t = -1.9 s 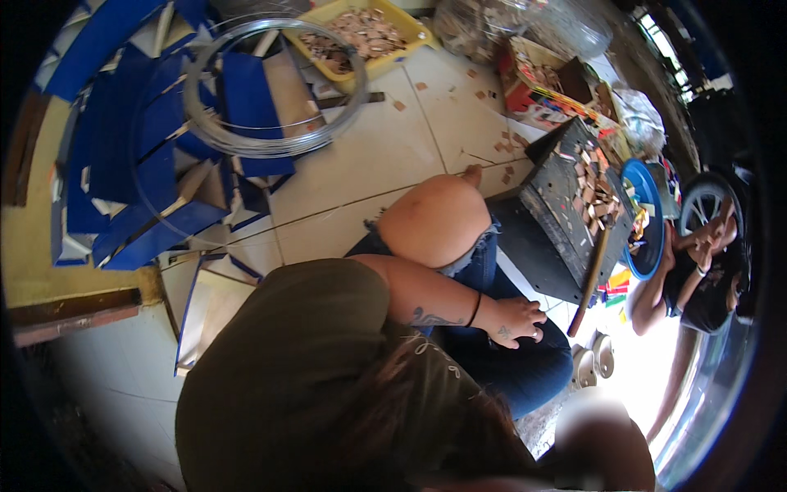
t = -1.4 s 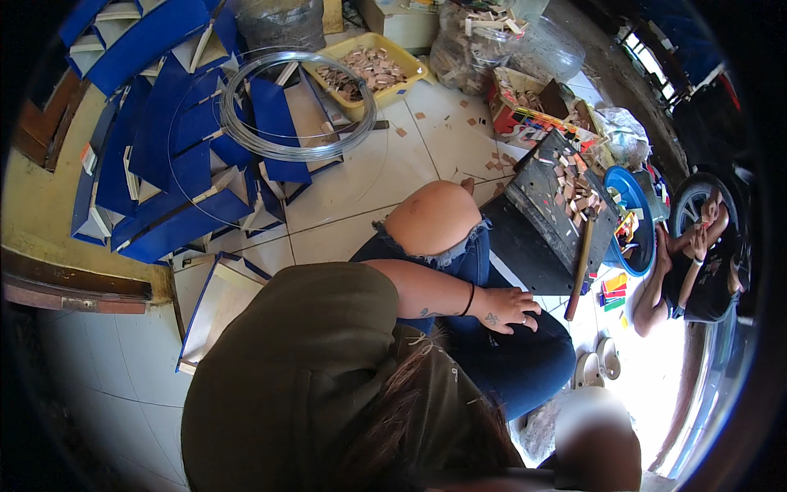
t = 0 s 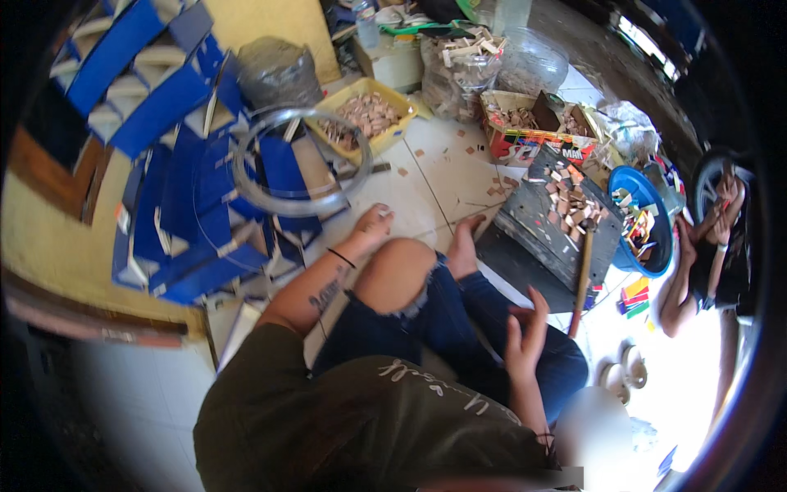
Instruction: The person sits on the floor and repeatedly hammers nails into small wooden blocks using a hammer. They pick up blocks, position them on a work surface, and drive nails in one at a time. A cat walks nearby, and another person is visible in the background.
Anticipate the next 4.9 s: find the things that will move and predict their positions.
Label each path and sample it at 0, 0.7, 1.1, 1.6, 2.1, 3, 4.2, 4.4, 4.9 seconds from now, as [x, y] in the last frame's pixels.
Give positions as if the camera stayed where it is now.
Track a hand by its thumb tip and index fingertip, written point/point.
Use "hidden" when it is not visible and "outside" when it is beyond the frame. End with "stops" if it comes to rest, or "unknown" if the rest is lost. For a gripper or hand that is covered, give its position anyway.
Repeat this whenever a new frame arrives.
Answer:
long-handled metal pliers: hidden hidden hidden hidden outside outside [488, 360] [488, 366] [495, 362]
thin metal wire: [384, 212] [403, 345] [389, 336] [408, 385] [425, 362] [408, 341] [481, 340] [485, 332] [452, 353]
left hand: [393, 213]/[386, 209] [367, 366]/[369, 360] [309, 390]/[316, 384] [310, 391]/[320, 387] [416, 362]/[432, 358] [438, 328]/[449, 319] [432, 375]/[446, 376] [406, 387]/[419, 391] [402, 382]/[411, 390]
right hand: [513, 322]/[533, 294] [449, 373]/[447, 360] [452, 340]/[430, 328] [504, 310]/[481, 305] [431, 326]/[428, 318] [466, 484]/outside [471, 391]/[477, 371] [467, 394]/[475, 376] [473, 399]/[479, 379]

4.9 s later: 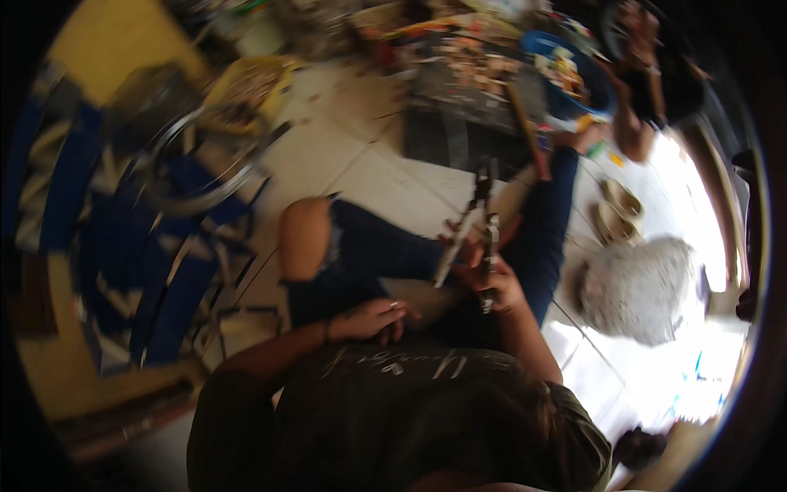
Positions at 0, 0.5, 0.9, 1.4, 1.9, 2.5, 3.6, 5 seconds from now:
long-handled metal pliers: [478, 228] [456, 237] [466, 219] [423, 247] [411, 252] [485, 242] [450, 245] [445, 248]
thin metal wire: [437, 258] [443, 272] [384, 324] [357, 332] [354, 296] [406, 229] [407, 265] [399, 278]
left hand: [403, 312]/[418, 316] [401, 319]/[411, 315] [329, 371]/[324, 371] [240, 422]/[232, 418] [372, 320]/[369, 292] [407, 235]/[419, 240] [425, 225]/[427, 228] [430, 226]/[433, 231]
right hand: [482, 288]/[475, 264] [481, 277]/[462, 241] [485, 244]/[450, 194] [440, 264]/[406, 232] [426, 274]/[392, 244] [490, 288]/[475, 260] [458, 284]/[450, 273] [451, 277]/[448, 271]

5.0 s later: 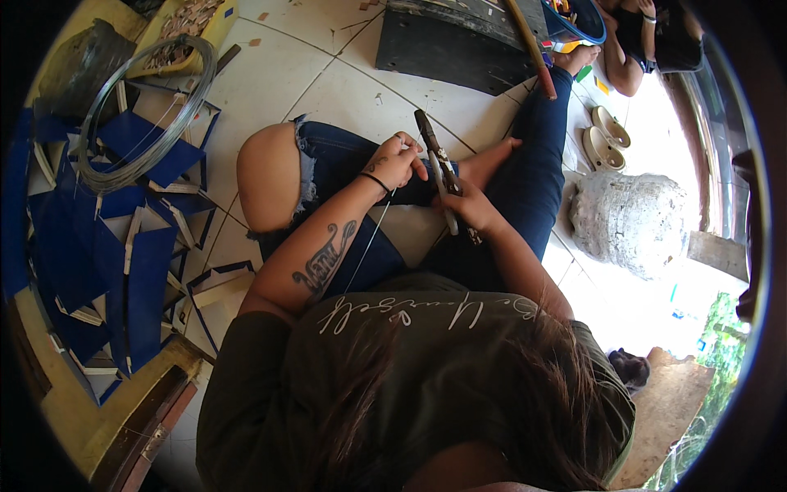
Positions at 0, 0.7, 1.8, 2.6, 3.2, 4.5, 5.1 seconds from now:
long-handled metal pliers: [440, 170] [444, 169] [449, 157] [450, 157] [452, 169] [440, 169] [440, 166]
left hand: [417, 145]/[420, 150] [417, 147]/[421, 151] [409, 157]/[416, 160] [402, 153]/[409, 154] [405, 148]/[415, 148] [409, 145]/[417, 148] [397, 171]/[405, 176]
right hand: [443, 200]/[437, 193] [454, 204]/[439, 177] [446, 185]/[442, 181] [448, 177]/[445, 165] [462, 215]/[447, 180] [447, 212]/[439, 199] [443, 204]/[443, 197]

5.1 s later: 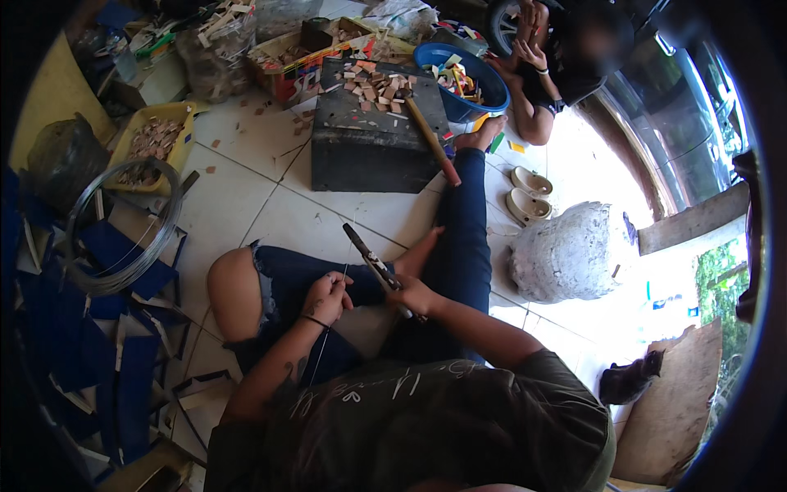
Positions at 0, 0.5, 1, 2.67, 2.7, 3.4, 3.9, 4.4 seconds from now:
long-handled metal pliers: [380, 267] [374, 269] [371, 271] [368, 244] [368, 244] [360, 252] [380, 258] [386, 266]
thin metal wire: [333, 307] [338, 302] [335, 303] [309, 296] [308, 297] [296, 318] [319, 315] [339, 312]
left hand: [342, 279]/[350, 282] [340, 277]/[348, 281] [339, 278]/[345, 283] [316, 276]/[322, 276] [315, 277]/[321, 277] [299, 299]/[306, 294] [326, 291]/[331, 291] [347, 280]/[354, 281]
right hand: [389, 299]/[388, 293] [386, 294]/[387, 292] [383, 296]/[383, 293] [363, 247]/[356, 249] [363, 247]/[356, 248] [353, 269]/[345, 265] [369, 264]/[366, 260] [378, 274]/[372, 274]

